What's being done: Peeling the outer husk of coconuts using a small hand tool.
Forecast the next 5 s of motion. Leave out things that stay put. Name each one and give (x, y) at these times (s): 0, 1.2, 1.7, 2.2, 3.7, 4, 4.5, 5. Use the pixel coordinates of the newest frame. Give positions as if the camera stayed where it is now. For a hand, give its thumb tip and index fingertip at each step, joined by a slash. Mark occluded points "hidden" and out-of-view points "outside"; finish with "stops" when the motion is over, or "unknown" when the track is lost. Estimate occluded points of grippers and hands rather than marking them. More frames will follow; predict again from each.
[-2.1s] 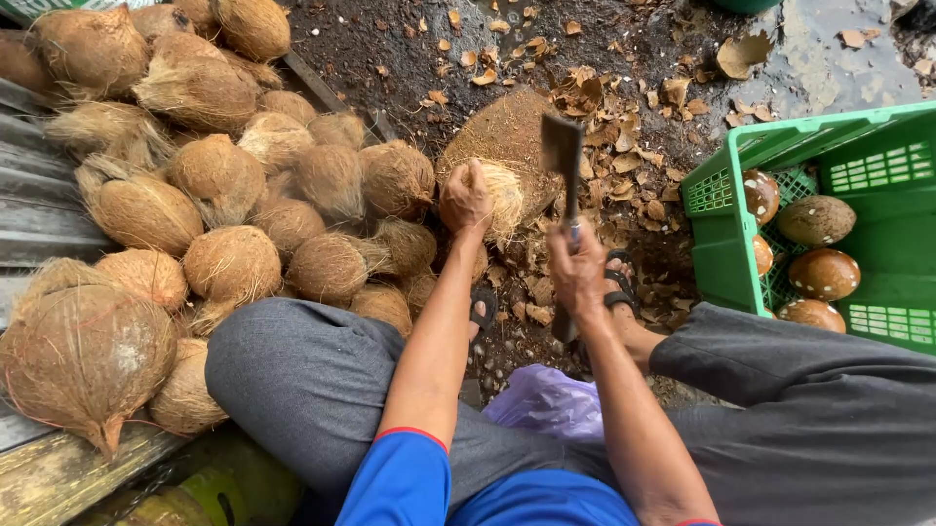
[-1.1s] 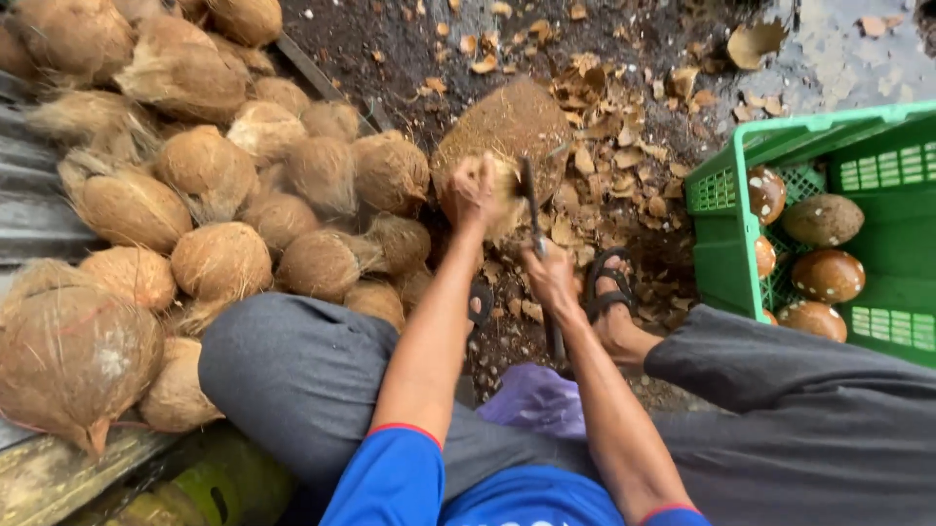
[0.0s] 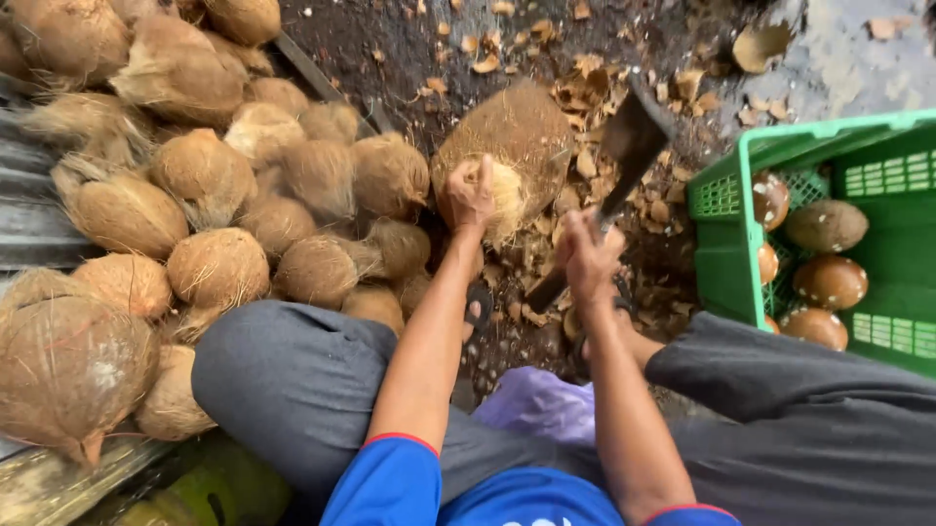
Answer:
pale fibrous coconut: (487, 197) (471, 221) (469, 223) (471, 218) (473, 218) (480, 211) (482, 217) (463, 214)
long-handled cleaver: (604, 212) (559, 238) (579, 218) (572, 226) (534, 264) (581, 222) (534, 256) (547, 246)
left hand: (487, 158)/(485, 170) (454, 184)/(461, 197) (460, 186)/(464, 195) (463, 183)/(467, 194) (472, 177)/(472, 185) (475, 176)/(472, 182) (483, 185)/(475, 184) (451, 189)/(449, 180)
right hand: (571, 212)/(567, 235) (541, 227)/(541, 249) (547, 221)/(541, 259) (543, 223)/(539, 254) (507, 256)/(517, 272) (552, 215)/(547, 246) (508, 254)/(512, 267) (524, 238)/(533, 262)

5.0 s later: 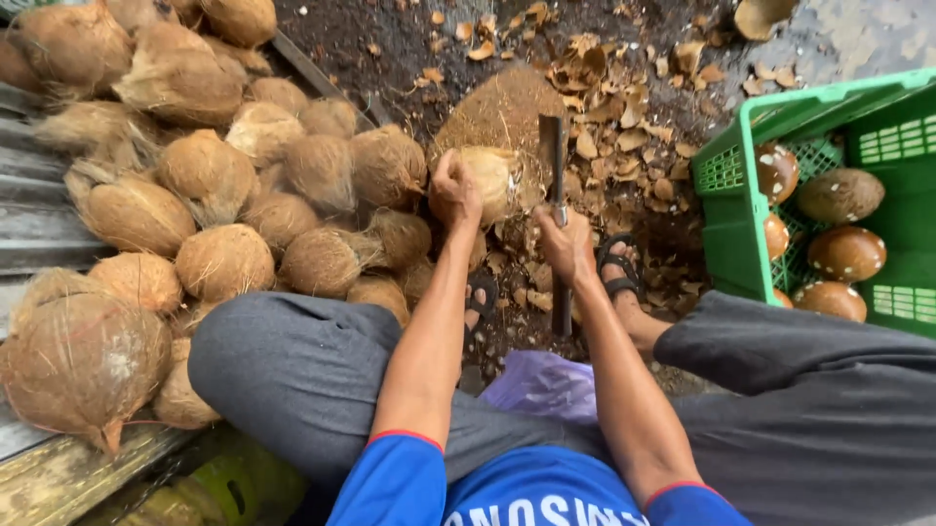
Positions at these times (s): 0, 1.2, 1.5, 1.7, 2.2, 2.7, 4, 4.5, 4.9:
long-handled cleaver: (560, 216) (559, 204) (533, 234) (570, 201) (536, 226) (563, 230) (578, 202) (588, 188) (582, 189)
left hand: (460, 161)/(458, 151) (472, 144)/(471, 149) (475, 148)/(473, 154) (477, 145)/(477, 150) (478, 151)/(474, 155) (479, 165)/(462, 167) (460, 161)/(461, 166) (469, 160)/(466, 168) (471, 161)/(467, 167)
right hand: (536, 209)/(545, 233) (528, 208)/(528, 235) (514, 229)/(526, 252) (534, 202)/(536, 231) (513, 236)/(521, 248) (543, 225)/(550, 224) (553, 198)/(556, 227) (552, 192)/(548, 228) (550, 190)/(547, 229)

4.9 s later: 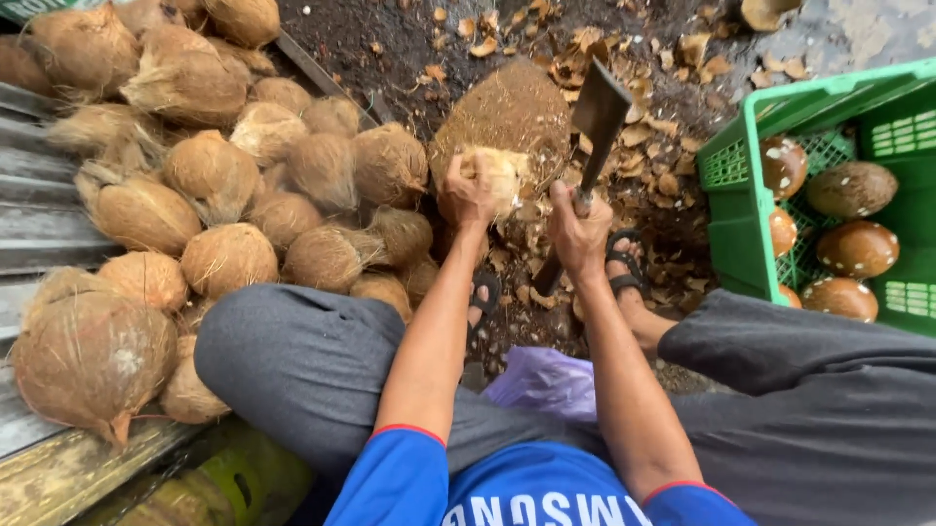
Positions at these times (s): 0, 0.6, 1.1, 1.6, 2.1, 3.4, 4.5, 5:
long-handled cleaver: (588, 181) (568, 217) (551, 229) (562, 222) (573, 199) (565, 205) (601, 184) (548, 219)
left hand: (479, 155)/(474, 161) (487, 159)/(470, 158) (478, 151)/(480, 170) (478, 150)/(481, 166) (481, 146)/(483, 163) (479, 147)/(480, 164) (493, 142)/(493, 154) (490, 145)/(492, 158)
right hand: (556, 183)/(553, 221) (546, 206)/(550, 228) (527, 226)/(545, 248) (537, 219)/(545, 243) (546, 199)/(555, 226) (536, 204)/(540, 230) (565, 188)/(565, 221) (528, 226)/(535, 240)

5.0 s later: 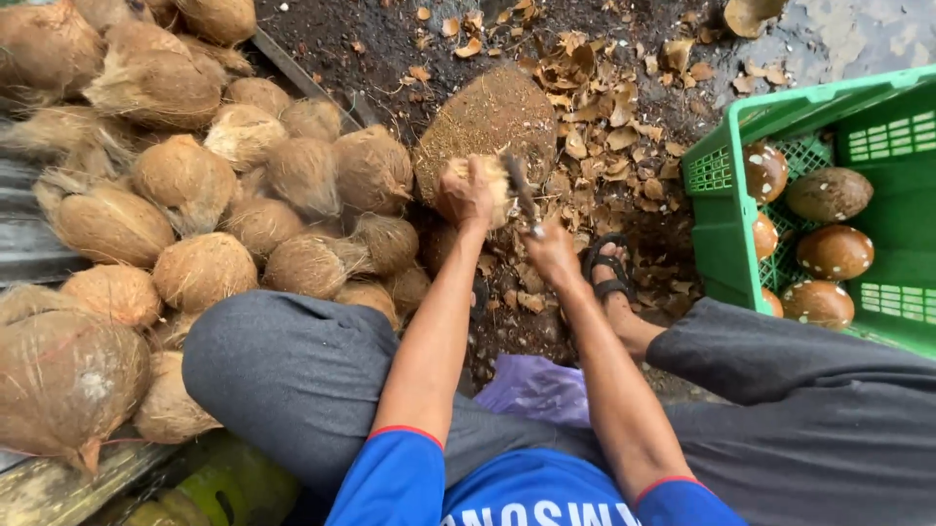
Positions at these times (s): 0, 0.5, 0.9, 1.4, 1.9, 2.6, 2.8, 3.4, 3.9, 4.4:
long-handled cleaver: (534, 229) (540, 246) (570, 201) (546, 238) (552, 239) (573, 207) (550, 238) (567, 203) (545, 226) (572, 197)
left hand: (474, 155)/(476, 167) (472, 155)/(473, 166) (471, 151)/(468, 166) (515, 174)/(438, 152) (479, 152)/(467, 171) (472, 159)/(470, 175) (469, 155)/(470, 169) (475, 159)/(471, 172) (485, 165)/(475, 176) (473, 155)/(467, 168)
right hand: (514, 237)/(522, 250) (520, 241)/(529, 259) (538, 203)/(539, 234) (524, 233)/(535, 243) (530, 233)/(539, 242) (545, 206)/(546, 238) (531, 228)/(536, 250) (533, 205)/(539, 233) (520, 224)/(529, 249) (546, 197)/(547, 229)

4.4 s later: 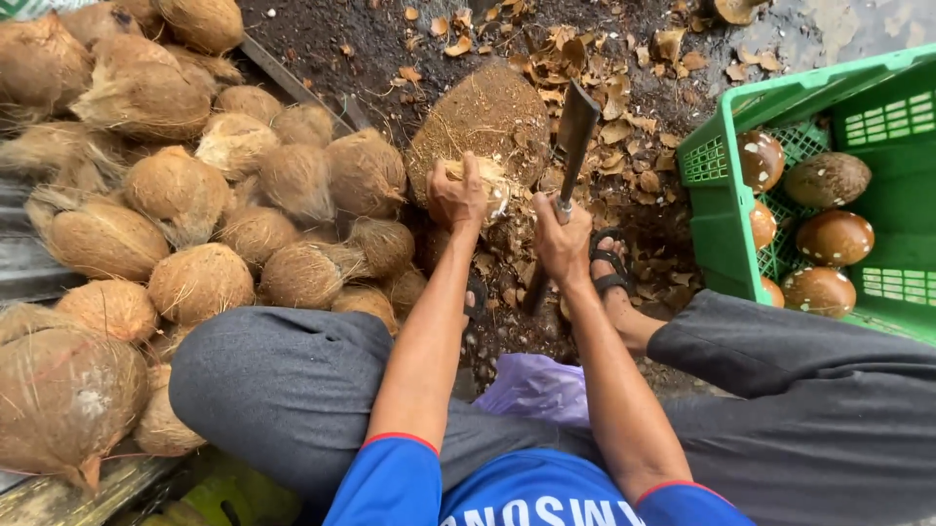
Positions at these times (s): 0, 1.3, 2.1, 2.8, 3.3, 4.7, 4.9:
long-handled cleaver: (566, 194) (566, 202) (558, 200) (531, 240) (539, 234) (534, 229) (573, 202)
left hand: (467, 152)/(461, 165) (460, 158)/(463, 163) (466, 159)/(468, 168) (460, 164)/(465, 168) (489, 164)/(471, 157) (470, 154)/(474, 164) (468, 148)/(474, 157)
right hand: (540, 194)/(541, 226) (541, 196)/(546, 231) (530, 192)/(539, 227) (506, 234)/(520, 255) (507, 228)/(521, 251) (511, 233)/(523, 245) (549, 198)/(552, 224)

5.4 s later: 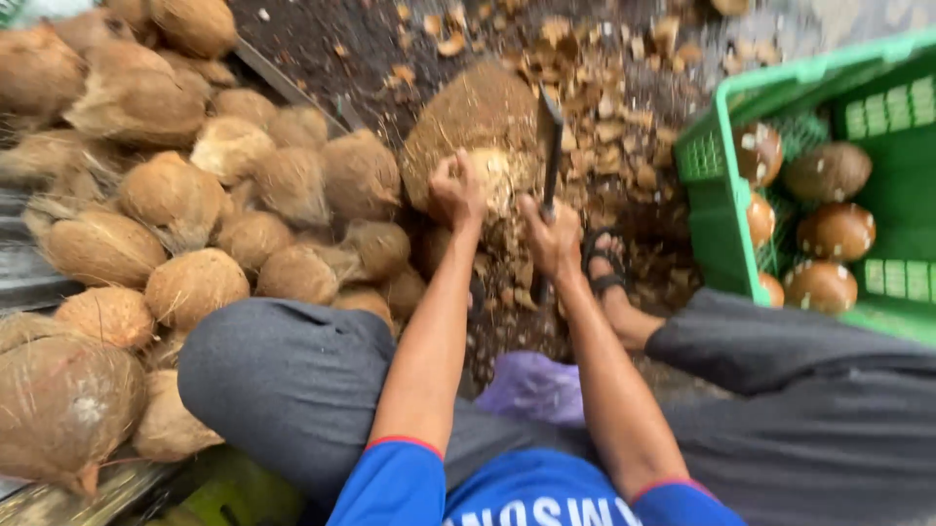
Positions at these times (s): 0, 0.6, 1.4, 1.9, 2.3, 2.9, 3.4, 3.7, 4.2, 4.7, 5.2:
long-handled cleaver: (547, 203) (523, 231) (551, 205) (574, 182) (535, 206) (518, 238) (522, 238) (544, 218) (547, 199) (555, 184) (538, 233)
left hand: (462, 149)/(466, 160) (460, 147)/(460, 157) (453, 145)/(457, 152) (463, 148)/(465, 156) (465, 146)/(466, 153) (452, 149)/(461, 160) (453, 150)/(456, 160) (456, 152)/(454, 159) (465, 154)/(462, 158) (467, 152)/(462, 156) (495, 162)/(467, 159)
right hand: (520, 197)/(530, 227) (503, 221)/(512, 246) (530, 190)/(536, 216) (543, 180)/(540, 209) (516, 196)/(522, 221) (495, 234)/(504, 256) (500, 227)/(513, 249) (521, 207)/(527, 230) (519, 197)/(527, 225) (522, 185)/(528, 219) (510, 230)/(524, 239)

